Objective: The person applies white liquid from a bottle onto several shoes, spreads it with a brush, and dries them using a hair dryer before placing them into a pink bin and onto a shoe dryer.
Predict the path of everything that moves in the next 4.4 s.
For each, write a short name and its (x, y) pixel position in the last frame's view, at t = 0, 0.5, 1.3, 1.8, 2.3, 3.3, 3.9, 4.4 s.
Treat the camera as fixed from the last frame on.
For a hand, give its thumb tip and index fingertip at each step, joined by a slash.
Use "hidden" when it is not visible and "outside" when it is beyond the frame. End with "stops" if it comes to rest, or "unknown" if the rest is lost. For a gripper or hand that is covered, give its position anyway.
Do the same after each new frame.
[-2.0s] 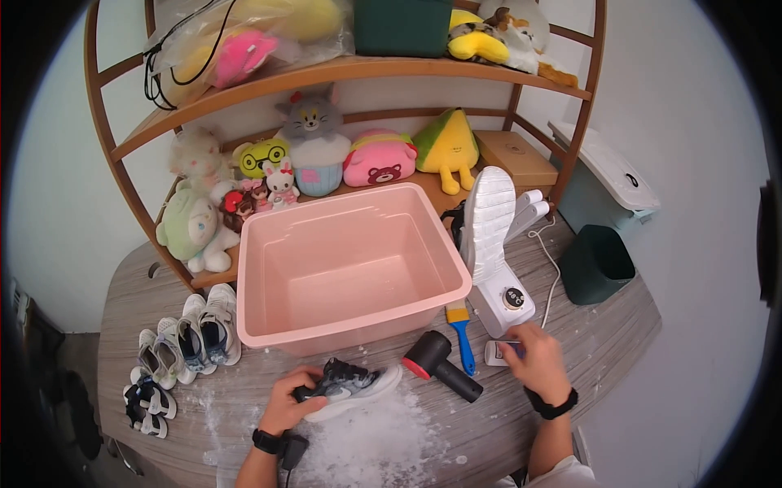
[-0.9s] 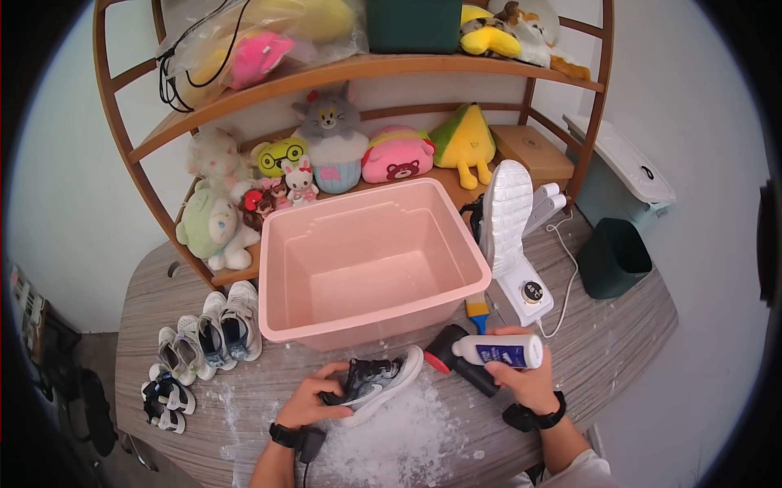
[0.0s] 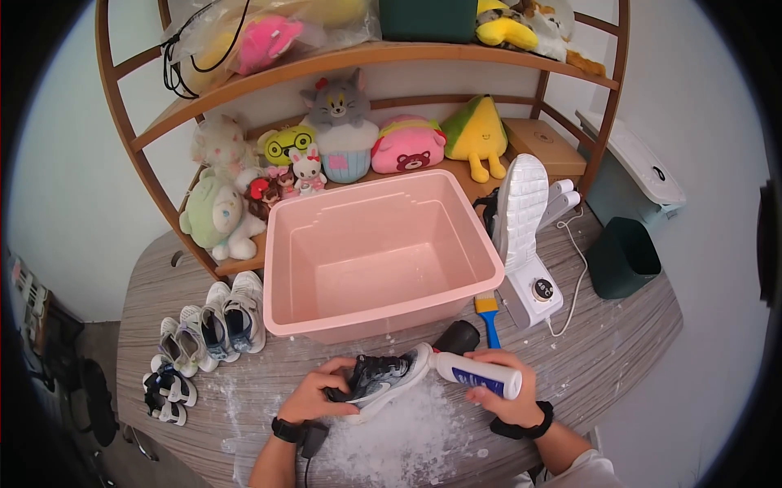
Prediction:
white bottle with blue label: (477, 375) (452, 413) (442, 419) (426, 430) (440, 409) (435, 439) (421, 473) (422, 469)
left hand: (357, 414)/(346, 398) (357, 414)/(344, 397) (361, 417)/(346, 400) (380, 428)/(352, 407) (381, 427)/(354, 405) (381, 427)/(350, 411) (383, 421)/(353, 406) (384, 417)/(356, 404)
right hand: (470, 393)/(476, 359) (444, 431)/(447, 404) (441, 431)/(437, 407) (433, 442)/(418, 421) (431, 429)/(433, 393) (431, 453)/(426, 424) (420, 467)/(391, 456) (421, 463)/(394, 450)

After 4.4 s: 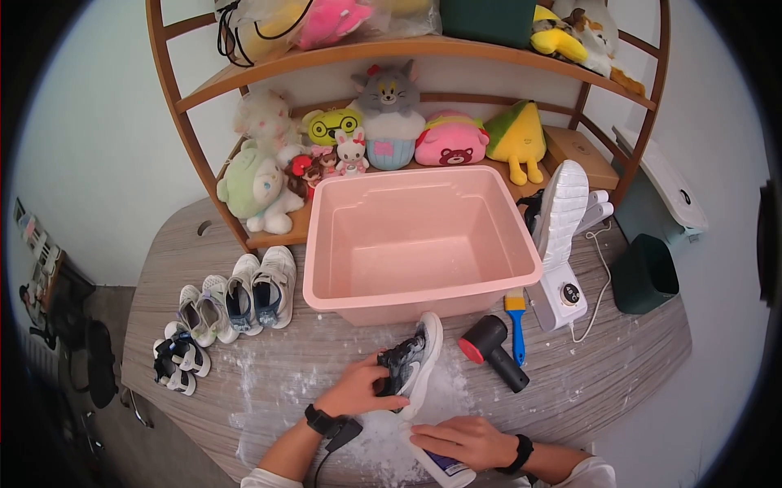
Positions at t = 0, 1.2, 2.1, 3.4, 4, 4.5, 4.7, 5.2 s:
black sneaker with white sole: (413, 364) (413, 378) (404, 381) (399, 386) stops
white bottle with blue label: (440, 459) (505, 399) (487, 408) (456, 348) (452, 339) (461, 365) (477, 412) (463, 445)
left hand: (407, 404)/(379, 389) (375, 379)/(388, 374) (381, 370)/(389, 363) stops
right hand: (439, 453)/(416, 437) (480, 407)/(480, 389) (464, 418)/(464, 393) (424, 362)/(431, 343) (421, 354)/(428, 339) (425, 379)/(433, 361) (438, 422)/(447, 399) (430, 441)/(435, 422)

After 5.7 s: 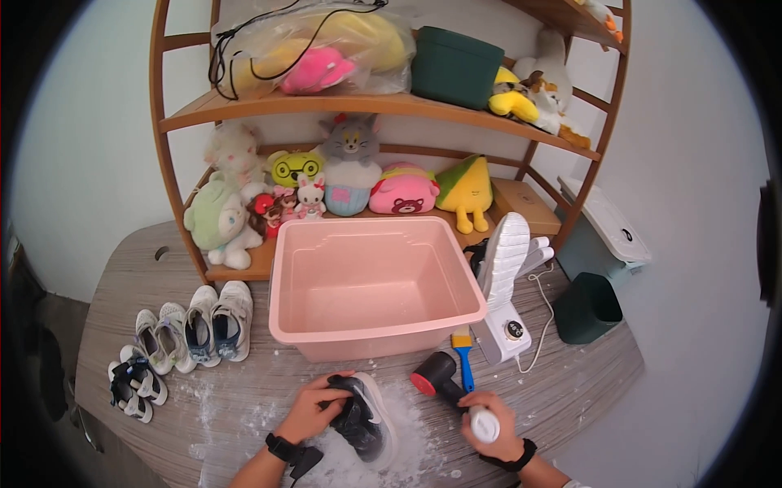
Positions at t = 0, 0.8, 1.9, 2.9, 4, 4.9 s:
black sneaker with white sole: (363, 417) (366, 407) (366, 393) (378, 392) (371, 389) (374, 384)
white bottle with blue label: (483, 422) (494, 378) (500, 379) stops
black and red hair dryer: (441, 381) (441, 381) (444, 372) (445, 369) (419, 401) (389, 433)
left hand: (339, 404)/(351, 395) (361, 432)/(348, 384) (353, 417)/(339, 401) (366, 427)/(357, 407) (364, 422)/(352, 408) (359, 410)/(350, 409)
right hand: (459, 425)/(467, 410) (488, 395)/(506, 368) (442, 392)/(461, 353) (443, 378)/(441, 371) (405, 424)/(433, 382) (386, 456)/(397, 412)

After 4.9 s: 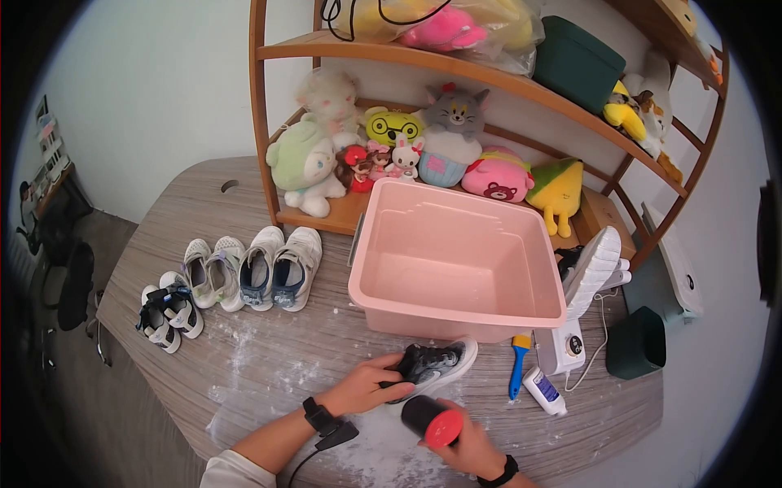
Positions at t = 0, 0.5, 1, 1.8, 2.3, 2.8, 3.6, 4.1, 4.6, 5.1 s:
black sneaker with white sole: (434, 367) (435, 368) (437, 377) (437, 373) (444, 382) (452, 387) (430, 389) (418, 376) (417, 391) (417, 391)
black and red hair dryer: (433, 422) (430, 423) (431, 427) (499, 385) (500, 376) (518, 372) (498, 388) (497, 392) (482, 401) (466, 386)
left hand: (411, 392)/(399, 387) (412, 394)/(400, 389) (401, 381)/(408, 377) (388, 381)/(407, 376) (417, 414)/(426, 368) (413, 415)/(431, 380) (399, 396)/(422, 381) (389, 376)/(383, 341) (387, 377)/(401, 346) (384, 376)/(396, 343)
right hand: (420, 444)/(446, 401) (417, 446)/(448, 399) (419, 450)/(449, 407) (477, 404)/(506, 375) (489, 386)/(497, 378) (513, 376)/(512, 372) (487, 411)/(494, 383) (485, 416)/(499, 384) (467, 429)/(487, 400) (452, 415)/(476, 384)

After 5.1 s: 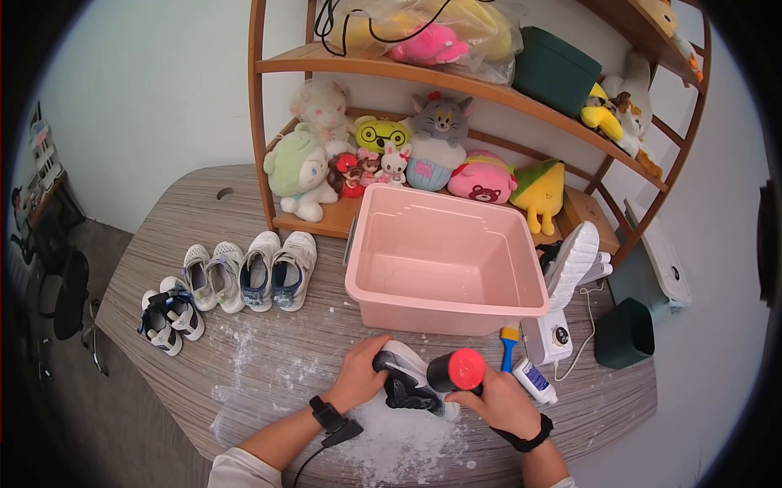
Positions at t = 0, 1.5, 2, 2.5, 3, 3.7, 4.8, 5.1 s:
black sneaker with white sole: (412, 382) (413, 397) (418, 397) (414, 406) stops
black and red hair dryer: (457, 373) (437, 360) (440, 354) (423, 351) (450, 371) (442, 361) (446, 362) (457, 382)
left hand: (380, 369)/(390, 337) (391, 379)/(395, 351) (394, 378)/(387, 368) stops
right hand: (445, 400)/(467, 372) (425, 384)/(440, 357) (431, 377)/(447, 354) (413, 376)/(424, 355) (442, 395)/(453, 383) (436, 372)/(440, 376) (444, 367)/(441, 381) (460, 384)/(451, 399)

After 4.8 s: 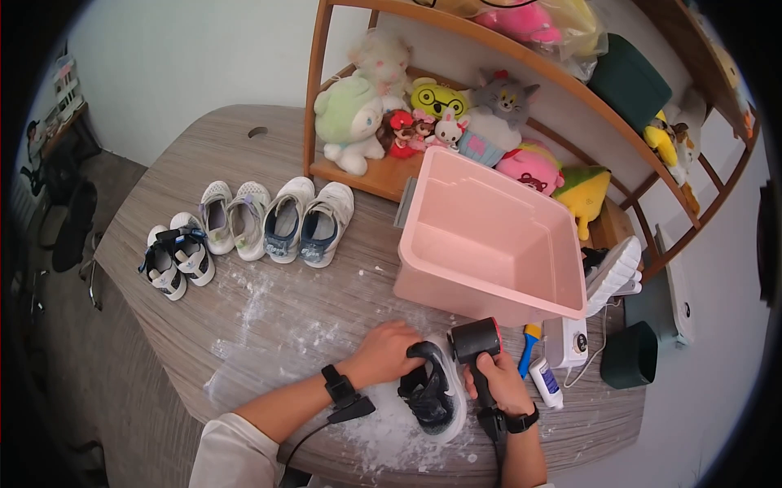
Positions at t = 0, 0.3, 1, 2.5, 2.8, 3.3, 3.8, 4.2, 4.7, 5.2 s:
black sneaker with white sole: (434, 390) (434, 391) (433, 389) (433, 390) (428, 379) (404, 361) (408, 397) (631, 351) (650, 275) (637, 285)
black and red hair dryer: (477, 349) (482, 372) (492, 405) (496, 410) (497, 378) (486, 366) (491, 371) stops
left hand: (422, 358)/(415, 351) (423, 359)/(414, 350) (421, 360)/(415, 350) (418, 358)/(411, 350) (413, 346)/(411, 343) (413, 339)/(403, 341) (409, 361)/(414, 360) (428, 363)/(415, 367) stops
right hand: (475, 355)/(467, 368) (488, 375)/(473, 389) (498, 412)/(480, 413) (498, 418)/(484, 419) (489, 397)/(500, 387) (477, 396)/(503, 373) (442, 400)/(434, 368) (603, 367)/(637, 346) (642, 289)/(652, 287) (623, 298)/(627, 298)

